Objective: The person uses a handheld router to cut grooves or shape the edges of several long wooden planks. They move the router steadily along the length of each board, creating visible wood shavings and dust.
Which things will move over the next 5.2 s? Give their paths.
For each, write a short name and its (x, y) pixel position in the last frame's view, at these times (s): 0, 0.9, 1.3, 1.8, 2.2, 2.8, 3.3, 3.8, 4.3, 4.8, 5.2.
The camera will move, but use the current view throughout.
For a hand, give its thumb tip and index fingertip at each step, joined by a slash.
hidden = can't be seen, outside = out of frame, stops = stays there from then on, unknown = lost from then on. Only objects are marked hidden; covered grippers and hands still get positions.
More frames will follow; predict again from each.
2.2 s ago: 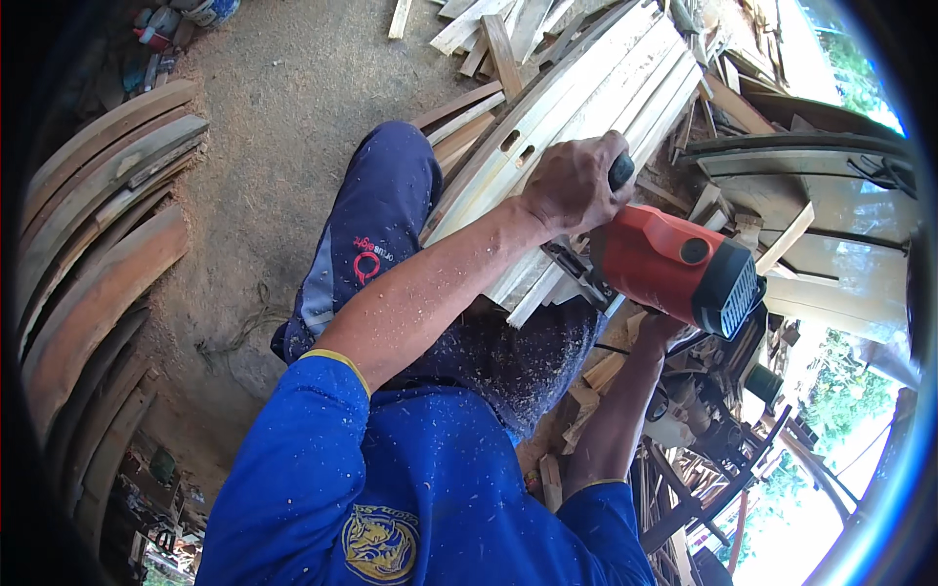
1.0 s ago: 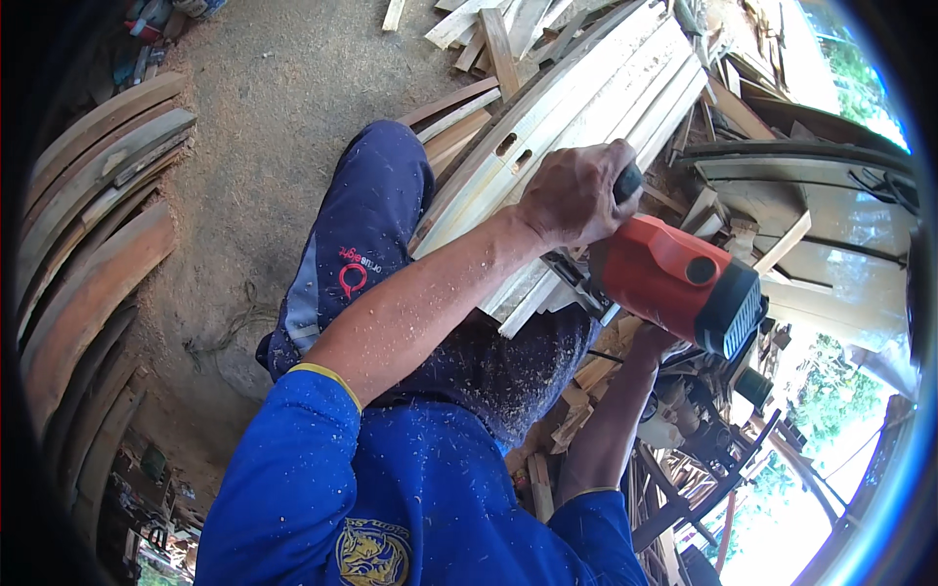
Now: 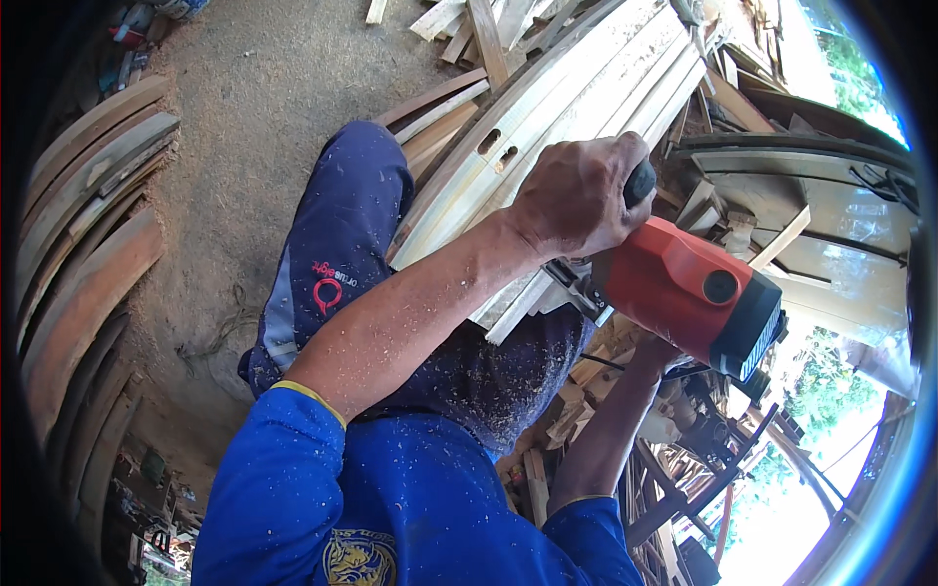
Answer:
red and black handheld router: (665, 284) (662, 290) (685, 296) (682, 293) (664, 282) (652, 273) (647, 282) (652, 272) (643, 260) (680, 217) (703, 209)
left hand: (650, 197)/(636, 170) (644, 197)/(633, 168) (664, 197)/(655, 168) (661, 198)/(654, 167) (642, 190)/(635, 166) (631, 192)/(619, 162) (621, 203)/(610, 173) (632, 189)/(619, 162) (632, 178)/(617, 155) (670, 137)/(646, 114) (696, 136)/(670, 109)
right hand: (690, 297)/(704, 281) (682, 300)/(699, 283) (687, 302)/(704, 281) (700, 301)/(712, 282) (689, 297)/(702, 281) (658, 299)/(688, 288) (680, 312)/(687, 296) (682, 302)/(695, 289) (680, 294)/(687, 278) (725, 261)/(705, 254) (725, 248)/(717, 242)

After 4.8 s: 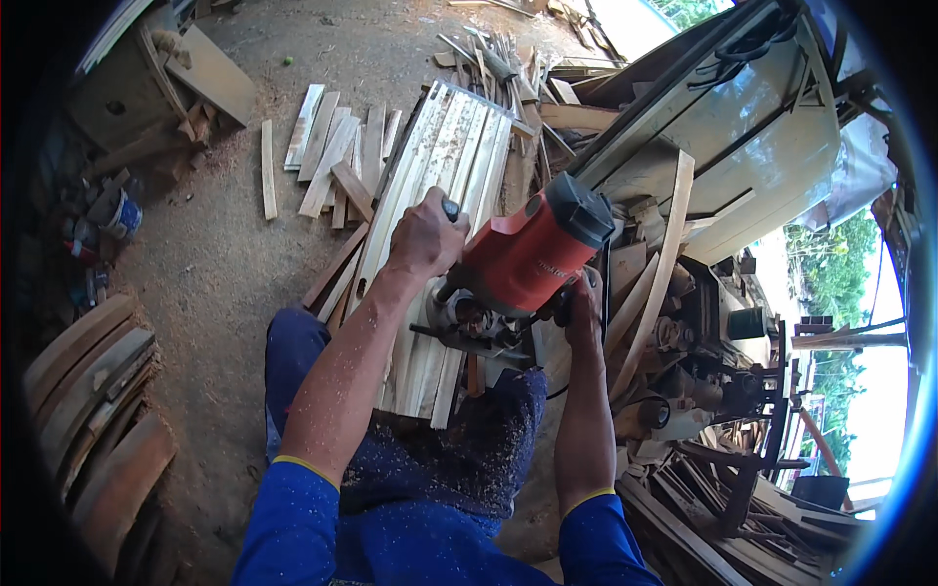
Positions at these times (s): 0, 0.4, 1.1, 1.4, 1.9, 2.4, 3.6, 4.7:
red and black handheld router: (516, 264) (529, 245) (613, 251) (628, 253) (615, 193) (547, 142) (538, 155) (539, 156)
left hand: (464, 218)/(444, 213) (481, 203)/(457, 197) (504, 145)/(501, 125) (490, 189)/(491, 158) (577, 115)/(559, 137) (521, 84)/(492, 105) (506, 104)/(482, 109) (500, 104)/(481, 107)
right hand: (582, 266)/(567, 273) (576, 256)/(573, 256) (666, 275)/(669, 270) (673, 280)/(678, 277) (655, 241)/(661, 236) (591, 162)/(596, 161) (580, 158)/(576, 150) (597, 160)/(590, 151)

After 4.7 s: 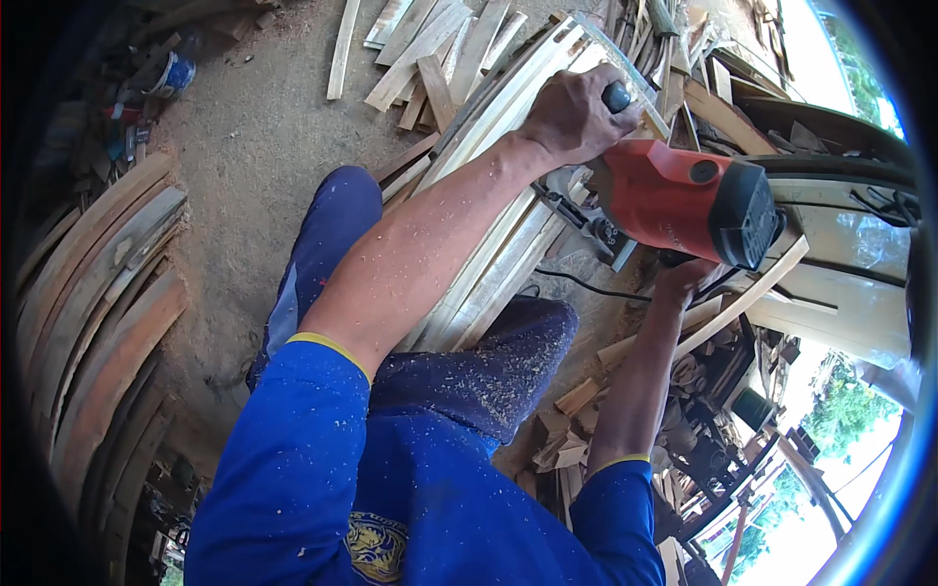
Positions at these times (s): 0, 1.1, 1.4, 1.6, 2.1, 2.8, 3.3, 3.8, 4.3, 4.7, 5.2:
left hand: (644, 110)/(615, 96) (619, 118)/(597, 98) (631, 111)/(607, 97) (637, 107)/(613, 92) (618, 111)/(599, 97) (629, 105)/(606, 90) (627, 106)/(605, 91) (626, 109)/(605, 96) (627, 106)/(605, 93) (623, 109)/(602, 96) (631, 103)/(609, 89)
right hand: (721, 236)/(720, 212) (660, 226)/(687, 215) (702, 224)/(709, 212) (709, 228)/(722, 217) (702, 221)/(712, 208) (720, 230)/(721, 212) (711, 228)/(714, 210) (715, 232)/(719, 216) (722, 238)/(717, 218) (714, 234)/(709, 212) (719, 235)/(709, 228)

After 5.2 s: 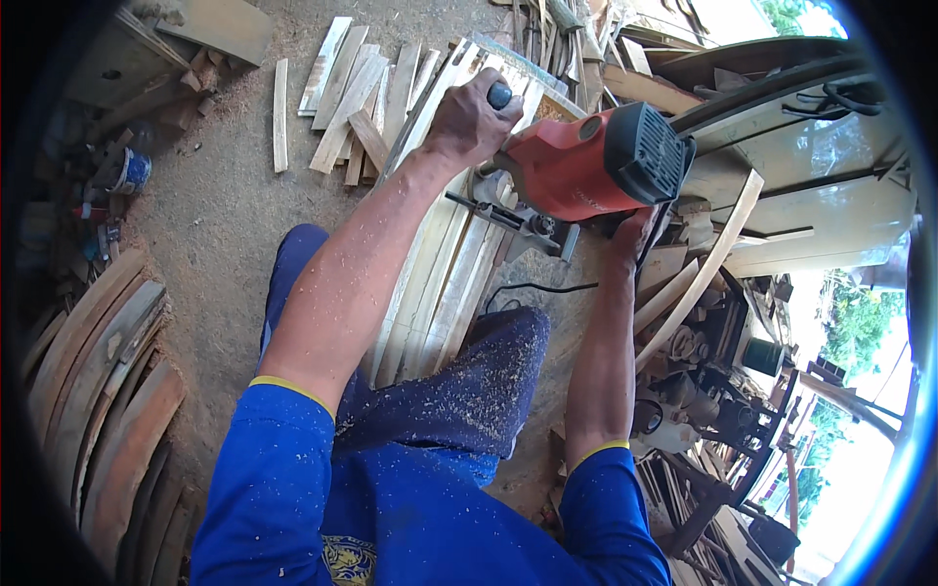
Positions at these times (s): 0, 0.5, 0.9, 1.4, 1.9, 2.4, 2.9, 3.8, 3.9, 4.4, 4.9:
red and black handheld router: (566, 170) (551, 177) (562, 174) (550, 181) (562, 170) (546, 179) (553, 179) (541, 183) (541, 185) (559, 180) (561, 187)
left hand: (524, 102)/(503, 97) (513, 114)/(494, 108) (523, 105)/(500, 95) (509, 119)/(490, 110) (516, 105)/(497, 93) (510, 110)/(491, 103) (512, 115)/(490, 108) (507, 119)/(485, 112) (505, 121)/(485, 115) (514, 116)/(493, 106) (505, 117)/(487, 114)
right hand: (652, 196)/(641, 193) (639, 203)/(630, 194) (646, 199)/(639, 194) (635, 206)/(628, 197) (648, 196)/(639, 194) (638, 199)/(632, 192) (639, 203)/(634, 195) (636, 205)/(630, 196) (637, 205)/(630, 197) (646, 207)/(634, 204) (649, 201)/(635, 200)

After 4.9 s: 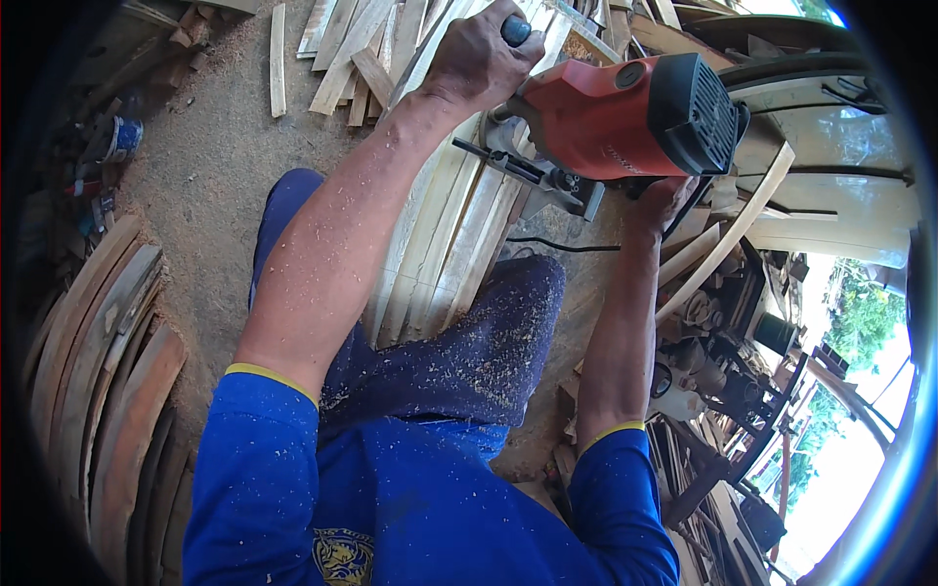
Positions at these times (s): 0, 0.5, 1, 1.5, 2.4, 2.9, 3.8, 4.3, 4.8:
red and black handheld router: (601, 122) (604, 110) (579, 121) (589, 114) (595, 124) (595, 116) (600, 115) (609, 129) (584, 135)
right hand: (698, 151)/(680, 149) (695, 158)/(679, 156) (681, 159)/(670, 148) (685, 155)/(677, 150) (697, 161)/(678, 152) (694, 159)/(679, 155) (704, 157)/(688, 141) (670, 164)/(688, 147) (666, 173)/(666, 164)

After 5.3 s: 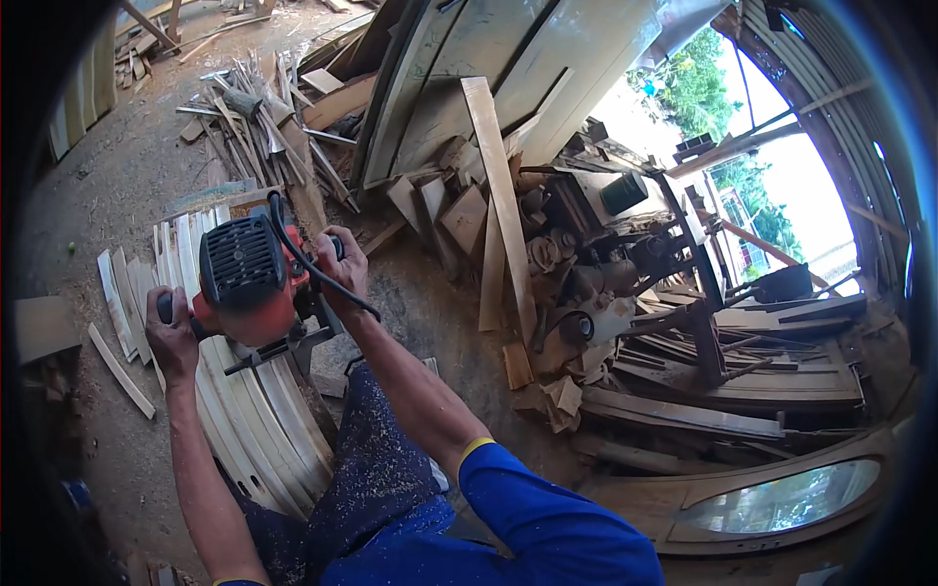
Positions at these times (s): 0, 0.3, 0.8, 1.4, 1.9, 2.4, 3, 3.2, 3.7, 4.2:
red and black handheld router: (255, 305) (258, 307) (246, 301) (251, 301) (249, 298) (266, 287) stops
right hand: (326, 237)/(326, 241) (321, 243)/(320, 247) (316, 242)/(317, 241) (317, 247)/(317, 246) (317, 242)/(321, 239) (336, 230)/(331, 217) (340, 230)/(339, 207) (339, 234)/(344, 210) (344, 227)/(342, 204) (339, 237)/(343, 209)

